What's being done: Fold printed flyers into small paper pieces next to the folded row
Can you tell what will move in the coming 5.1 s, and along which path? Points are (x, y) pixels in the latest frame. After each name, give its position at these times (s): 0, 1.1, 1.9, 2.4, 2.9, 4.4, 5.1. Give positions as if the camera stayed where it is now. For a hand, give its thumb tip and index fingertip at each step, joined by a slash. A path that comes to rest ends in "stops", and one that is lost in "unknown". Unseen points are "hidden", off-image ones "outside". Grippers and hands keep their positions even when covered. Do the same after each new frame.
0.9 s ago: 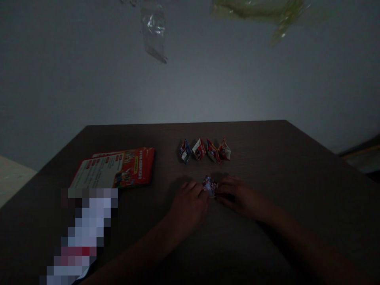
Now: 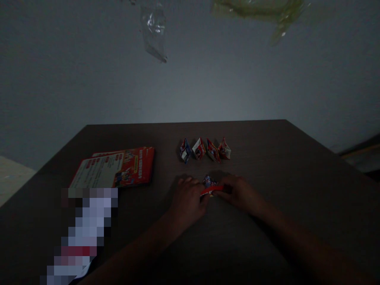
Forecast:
left hand: (208, 194)/(205, 196) (206, 195)/(197, 194) (197, 194)/(190, 197) (192, 196)/(188, 200) (189, 198)/(186, 200) (206, 196)/(203, 186) (204, 195)/(205, 190)
right hand: (215, 193)/(218, 191) (216, 193)/(215, 182) (222, 192)/(222, 181) (230, 190)/(229, 182) (236, 190)/(233, 183) (220, 191)/(216, 174) (225, 188)/(221, 188)

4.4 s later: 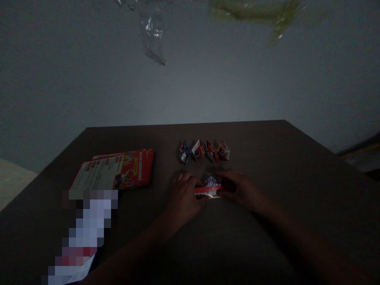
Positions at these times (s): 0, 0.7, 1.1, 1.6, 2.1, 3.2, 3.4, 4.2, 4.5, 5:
blue and red folded flyer: (210, 188) (210, 188) (213, 191) (207, 192) (206, 190) (208, 187) (209, 186) (215, 183) stops
left hand: (205, 197)/(202, 187) (203, 197)/(204, 192) (204, 202)/(205, 197) (202, 204)/(205, 199) (199, 202)/(204, 200) (200, 195)/(205, 176) (199, 194)/(203, 175) (201, 200)/(208, 193) (203, 199)/(206, 195) (204, 200)/(207, 198)
right hand: (219, 192)/(215, 175) (224, 189)/(220, 189) (228, 191)/(218, 190) (213, 202)/(207, 197) (212, 201)/(204, 200) (212, 201)/(203, 200) (211, 201)/(201, 197) (213, 197)/(205, 191) stops

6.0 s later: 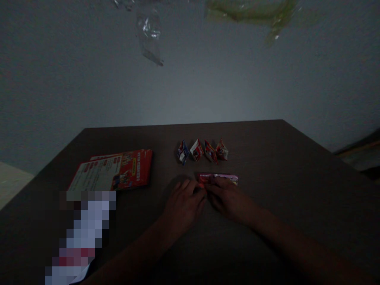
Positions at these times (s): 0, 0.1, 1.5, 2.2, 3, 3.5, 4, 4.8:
blue and red folded flyer: (214, 181) (214, 181) (204, 185) (199, 184) (202, 184) (198, 184) stops
left hand: (204, 200)/(205, 195) (205, 199)/(206, 196) (213, 206)/(213, 197) (210, 201)/(211, 198) (210, 206)/(214, 194) (208, 199)/(208, 199) stops
right hand: (211, 196)/(203, 189) (211, 197)/(203, 189) (216, 187)/(213, 176) (219, 188)/(213, 176) (216, 187)/(213, 181) (221, 191)/(214, 186) (216, 188)/(214, 184) (220, 187)/(216, 184)

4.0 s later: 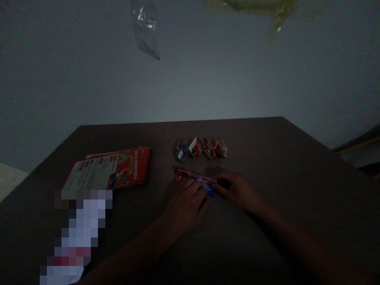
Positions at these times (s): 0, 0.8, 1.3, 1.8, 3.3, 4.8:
left hand: (207, 200)/(208, 196) (208, 198)/(209, 197) (204, 198)/(206, 197) (201, 198)/(204, 197) (200, 206)/(203, 204) (201, 207)/(203, 206)
right hand: (215, 186)/(213, 183) (219, 185)/(215, 182) (211, 197)/(207, 197) (209, 194)/(208, 194) (209, 207)/(206, 204) (219, 181)/(214, 174)

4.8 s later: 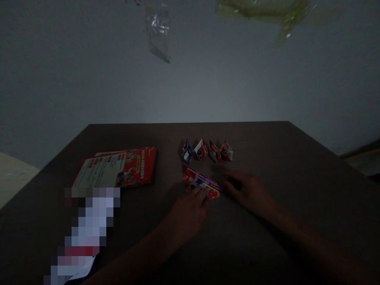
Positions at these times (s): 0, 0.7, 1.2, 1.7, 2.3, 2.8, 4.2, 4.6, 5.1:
blue and red folded flyer: (201, 186) (210, 192) (209, 192) (208, 195) (208, 194) (207, 194) (212, 186) stops
left hand: (207, 208)/(208, 207) (216, 205)/(206, 183) (214, 204)/(205, 184) (213, 203)/(206, 188) (209, 204)/(210, 189) (197, 193)/(202, 184) stops
right hand: (225, 183)/(219, 176) (219, 192)/(221, 197) (219, 193)/(220, 199) (217, 197)/(210, 194) (213, 201)/(206, 195) (213, 207)/(207, 197) (214, 194)/(213, 185) stops

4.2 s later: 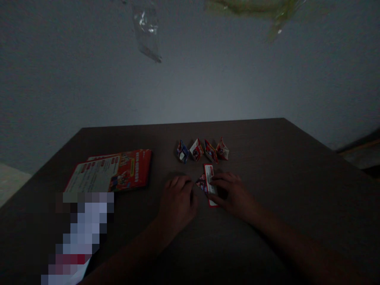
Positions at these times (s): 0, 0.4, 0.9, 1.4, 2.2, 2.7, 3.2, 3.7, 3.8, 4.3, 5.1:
blue and red folded flyer: (208, 186) (208, 186) (207, 185) (207, 184) (208, 182) (208, 178) (207, 185) (208, 188) (207, 188) (204, 189) (202, 189)
left hand: (193, 194)/(196, 187) (194, 194)/(199, 185) (194, 194)/(198, 187) (197, 199)/(202, 192) (199, 203)/(206, 187) (202, 199)/(204, 181) (195, 189)/(187, 172) (192, 189)/(192, 175) (193, 189)/(193, 175) (192, 189)/(193, 176) (194, 191)/(199, 179)
right hand: (211, 195)/(209, 185) (211, 195)/(209, 185) (210, 197)/(208, 186) (211, 196)/(208, 186) (210, 195)/(207, 185) (216, 191)/(210, 187) (218, 187)/(213, 183) (217, 186)/(212, 179) (217, 186)/(212, 178) (211, 197)/(204, 192) (207, 202)/(197, 195)

